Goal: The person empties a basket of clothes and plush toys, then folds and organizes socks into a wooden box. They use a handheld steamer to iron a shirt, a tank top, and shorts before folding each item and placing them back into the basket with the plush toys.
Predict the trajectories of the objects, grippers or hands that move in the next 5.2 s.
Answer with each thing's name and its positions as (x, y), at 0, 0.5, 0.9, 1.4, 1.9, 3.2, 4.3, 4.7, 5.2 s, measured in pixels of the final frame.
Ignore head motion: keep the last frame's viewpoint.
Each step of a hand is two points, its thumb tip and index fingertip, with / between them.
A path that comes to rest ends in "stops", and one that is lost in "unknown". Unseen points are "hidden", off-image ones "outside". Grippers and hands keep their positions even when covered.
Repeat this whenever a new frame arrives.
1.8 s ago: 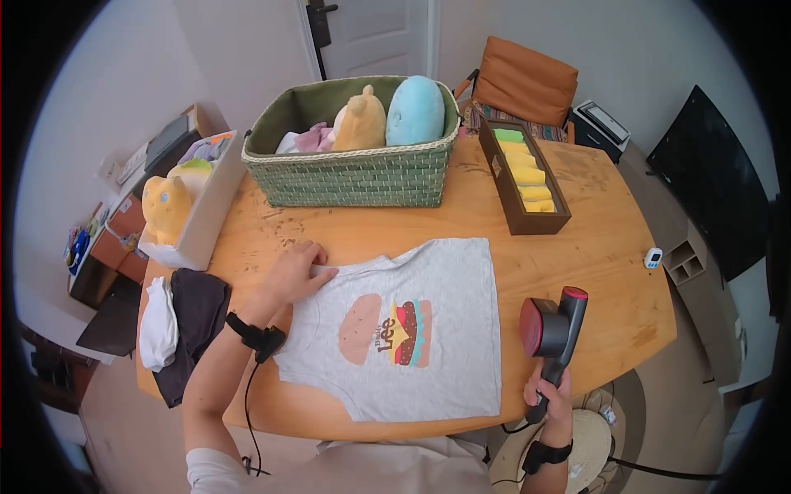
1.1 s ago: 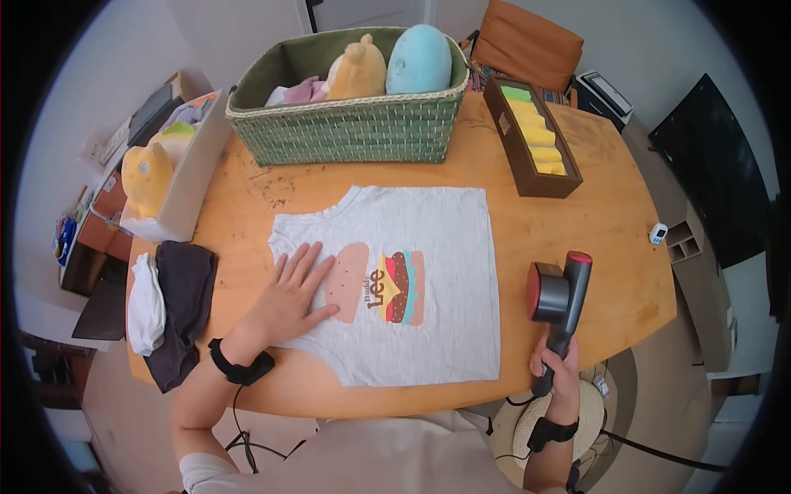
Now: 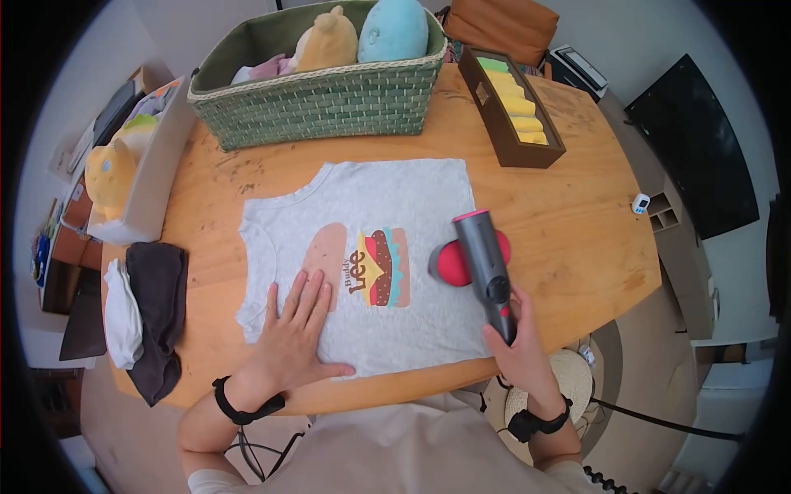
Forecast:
grey burger-print tank top: (368, 267) (368, 267) (368, 267) (368, 267) (368, 267) (379, 283) (396, 266) (373, 297) (373, 282)
grey and red handheld steamer: (482, 266) (467, 321) (463, 348) (455, 295) (470, 296) (589, 282) (572, 271) (570, 270) (568, 279)
right hand: (486, 327)/(509, 282) (479, 396)/(501, 343) (477, 417)/(500, 362) (459, 371)/(485, 315) (476, 371)/(500, 315) (574, 345)/(570, 301) (559, 329)/(551, 289) (556, 330)/(550, 288) (554, 335)/(549, 293)

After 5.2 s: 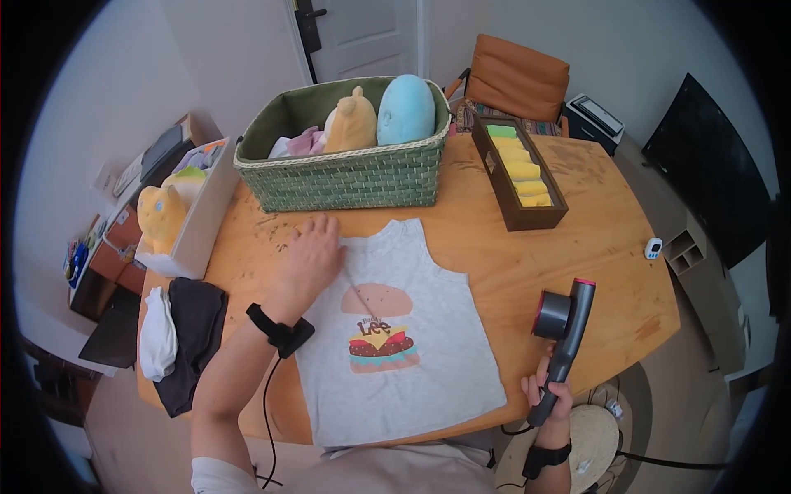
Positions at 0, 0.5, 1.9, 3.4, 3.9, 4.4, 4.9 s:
grey burger-print tank top: (389, 336) (402, 329) (371, 376) stops
grey and red handheld steamer: (566, 331) (562, 327) (553, 316) (372, 288) (325, 286) (306, 256) (405, 312)
left hand: (353, 257)/(348, 234) (398, 304)/(383, 257) (439, 419)/(451, 377) (293, 329)/(279, 301) (289, 359)/(272, 356) (286, 362)/(270, 362) (296, 353)/(293, 332)
right hand: (552, 385)/(549, 345) (550, 384)/(545, 345) (536, 388)/(537, 341) (409, 336)/(398, 301) (360, 326)/(350, 297) (326, 296)/(328, 274) (409, 375)/(419, 340)

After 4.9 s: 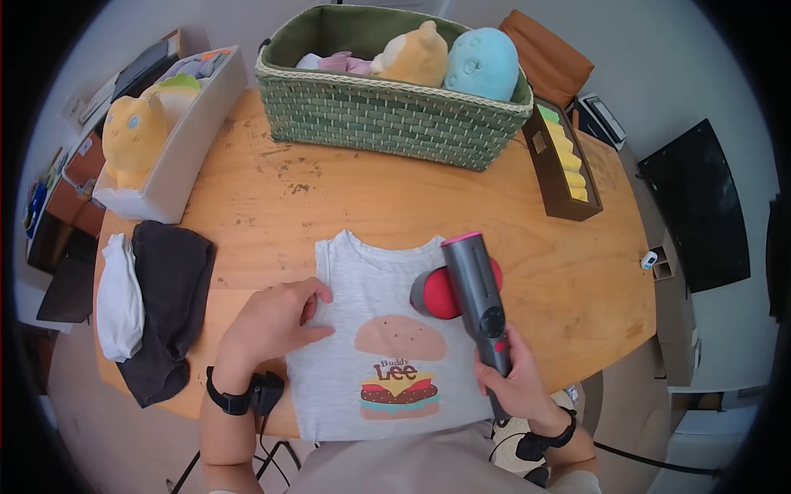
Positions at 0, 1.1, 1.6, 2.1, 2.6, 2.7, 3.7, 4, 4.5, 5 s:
grey burger-print tank top: (395, 352) (395, 352) (412, 349) (420, 349) (420, 349) (420, 349) (396, 284) stops
grey and red handheld steamer: (471, 293) (605, 338) (578, 328) (577, 322) (580, 316) (585, 299) (567, 198) (572, 300) (496, 362) (451, 226)
left hand: (324, 334)/(320, 306) (398, 372)/(394, 361) (438, 359)/(438, 331) (396, 242)/(389, 237) (308, 259)/(293, 261) (314, 293)/(300, 298) (342, 185)/(332, 182) (407, 393)/(404, 383) (411, 416)/(407, 403) (409, 412)/(401, 398)
right hand: (475, 364)/(482, 324) (568, 395)/(564, 354) (551, 383)/(545, 348) (553, 380)/(544, 346) (545, 379)/(545, 345) (544, 361)/(549, 327) (535, 243)/(546, 217) (539, 362)/(544, 317) (484, 425)/(493, 381) (447, 272)/(454, 246)

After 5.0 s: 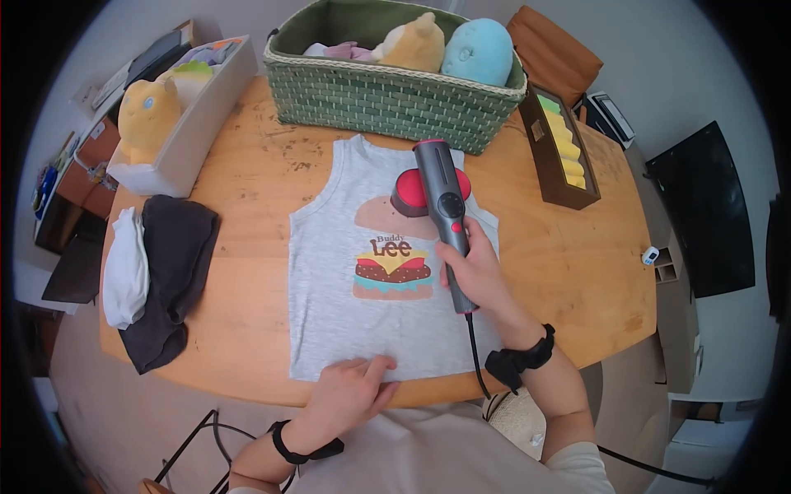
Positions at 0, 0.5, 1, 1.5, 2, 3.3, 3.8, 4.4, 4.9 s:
grey burger-print tank top: (391, 262) (391, 262) (391, 262) (391, 262) (391, 262) (389, 282) (403, 287) (417, 288) (431, 285)
grey and red handheld steamer: (439, 198) (410, 280) (333, 295) (334, 193) (561, 290) (602, 255) stops
left hand: (394, 384)/(387, 369) (314, 355)/(306, 354) (288, 359)/(281, 361) (287, 358)/(280, 360) (298, 352)/(281, 361) (293, 369)/(285, 369) (394, 395)/(400, 383) (449, 409)/(461, 399) (483, 396)/(495, 386)
right hand: (436, 245)/(446, 223) (426, 363)/(432, 314) (360, 367)/(364, 316) (342, 247)/(347, 215) (552, 353)/(568, 316) (488, 385)/(489, 374) (432, 331)/(433, 298) (378, 244)/(383, 233) (445, 250)/(446, 224)

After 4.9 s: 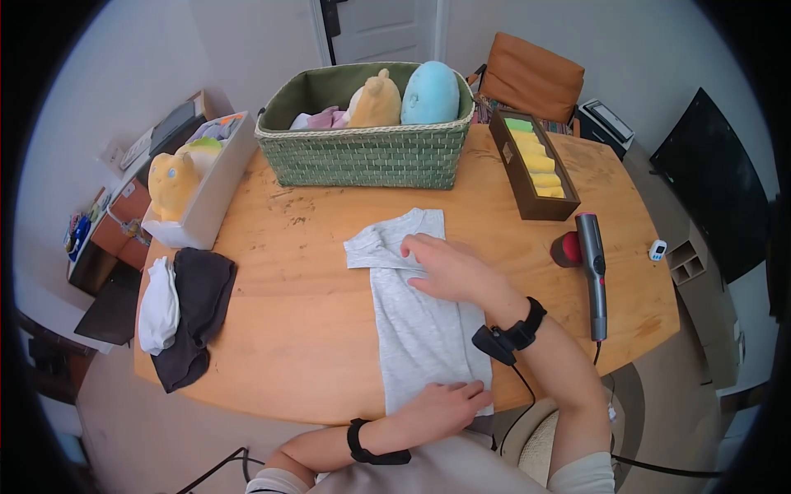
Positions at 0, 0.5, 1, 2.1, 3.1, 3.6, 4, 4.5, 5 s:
grey burger-print tank top: (423, 315) (432, 316) (433, 315) (434, 319) (436, 295) (432, 291) (395, 282) (395, 303) (397, 309)
left hand: (469, 414)/(480, 402) (477, 421)/(494, 406) (437, 423)/(440, 410) (396, 424)/(399, 416) (400, 330)/(404, 324) (404, 352)/(409, 331) (359, 346)/(358, 329) (368, 372)/(362, 350) (352, 323)/(352, 325)
right hand: (415, 277)/(413, 254) (438, 213)/(445, 213) (452, 280)/(452, 265) (492, 402)/(464, 366) (481, 329)/(487, 319) (472, 351)/(463, 316) (440, 336)/(425, 320) (452, 354)/(440, 336) (447, 310)/(451, 308)

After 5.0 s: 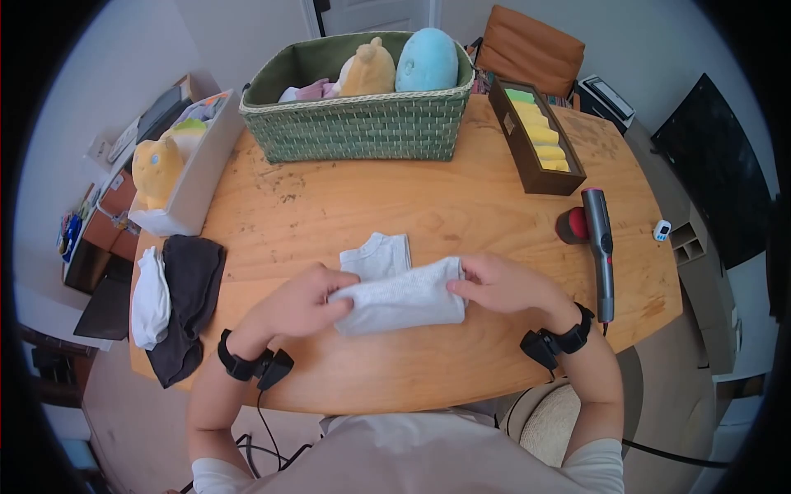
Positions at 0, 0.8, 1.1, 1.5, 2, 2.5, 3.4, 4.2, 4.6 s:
grey burger-print tank top: (395, 290) (395, 277) (393, 276) (397, 277) (393, 277) (263, 194) stops
white garment: (151, 299) (151, 299) (151, 299) (151, 299) (151, 299) (151, 299) (147, 292) (190, 269) (204, 281)
dark grey shorts: (189, 303) (189, 303) (189, 303) (189, 303) (189, 303) (189, 303) (189, 303) (186, 302) (207, 322)
left hand: (347, 308)/(348, 309) (383, 305)/(376, 244) (381, 316)/(366, 230) (369, 299)/(361, 239) (367, 281)/(362, 248) (293, 215)/(273, 191) (147, 289)/(140, 294) (216, 291)/(199, 271) (209, 295)/(204, 281)
right hand: (450, 289)/(453, 287) (410, 302)/(414, 242) (410, 307)/(414, 240) (435, 277)/(435, 243) (438, 263)/(450, 251) (441, 267)/(449, 252) (442, 272)/(447, 254) stops

